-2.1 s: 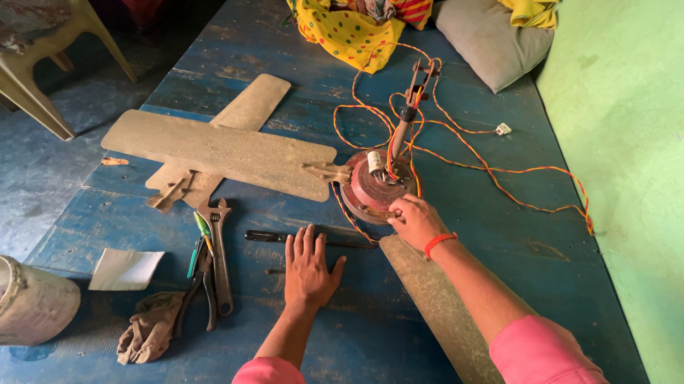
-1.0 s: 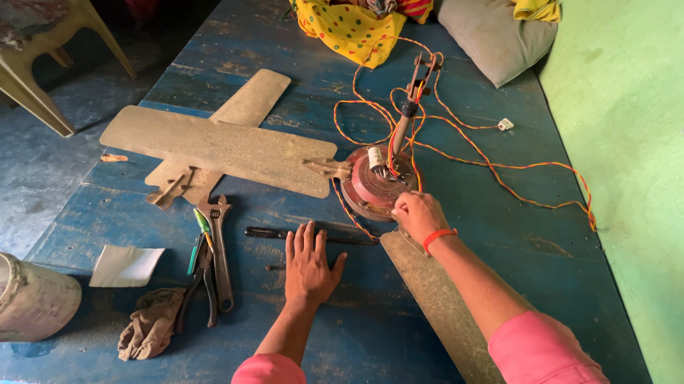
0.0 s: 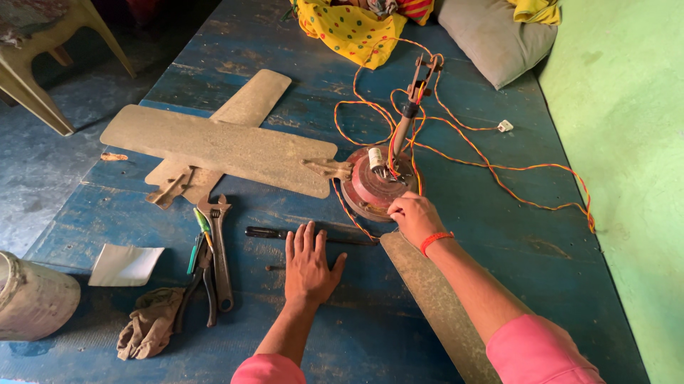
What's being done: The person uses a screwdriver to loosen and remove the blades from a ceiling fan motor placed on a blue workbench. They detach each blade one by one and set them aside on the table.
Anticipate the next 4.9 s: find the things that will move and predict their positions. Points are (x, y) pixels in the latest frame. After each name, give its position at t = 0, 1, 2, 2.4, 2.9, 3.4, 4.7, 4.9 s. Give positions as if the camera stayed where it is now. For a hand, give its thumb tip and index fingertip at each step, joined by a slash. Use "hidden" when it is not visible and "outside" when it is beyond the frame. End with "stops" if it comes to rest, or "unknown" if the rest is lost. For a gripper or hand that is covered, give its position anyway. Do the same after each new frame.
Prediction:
left hand: (343, 254)/(320, 229) (343, 253)/(319, 229) (341, 253)/(318, 228) (342, 252)/(318, 228) (342, 252)/(319, 227) (343, 251)/(319, 225) (377, 255)/(374, 246) (365, 255)/(362, 248)
right hand: (392, 212)/(392, 211) (389, 209)/(397, 209) (393, 211)/(397, 206) (395, 212)/(394, 210) (396, 213)/(394, 211) (393, 215)/(389, 207) (381, 243)/(382, 233) (383, 247)/(382, 239)

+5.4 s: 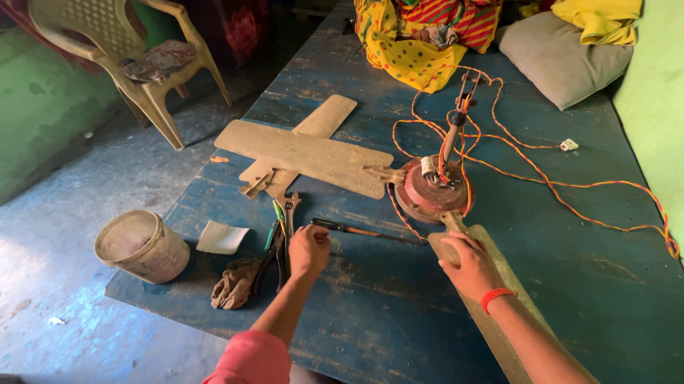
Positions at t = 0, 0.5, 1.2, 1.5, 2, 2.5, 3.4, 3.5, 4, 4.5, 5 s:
black-handled screwdriver: (347, 228) (347, 228) (347, 228) (343, 228) (349, 205) (391, 193) (415, 179) (415, 177) (429, 173) (439, 172) (450, 169)
left hand: (325, 237)/(324, 231) (314, 241)/(314, 237) (329, 229)/(331, 209) (328, 227)/(334, 221) (332, 196)/(327, 196) (381, 191)/(369, 184) (409, 168)/(409, 165) (406, 160)/(408, 164) (427, 157)/(423, 157) (441, 157)/(437, 158) (459, 153)/(451, 152)
right hand: (442, 262)/(444, 240) (441, 266)/(442, 244) (440, 266)/(441, 243) (438, 268)/(438, 242) (440, 267)/(443, 249) (495, 264)/(518, 262) (494, 270)/(511, 277) (496, 272)/(505, 282) (495, 271)/(511, 279) (497, 273)/(508, 284) (496, 273)/(505, 286)

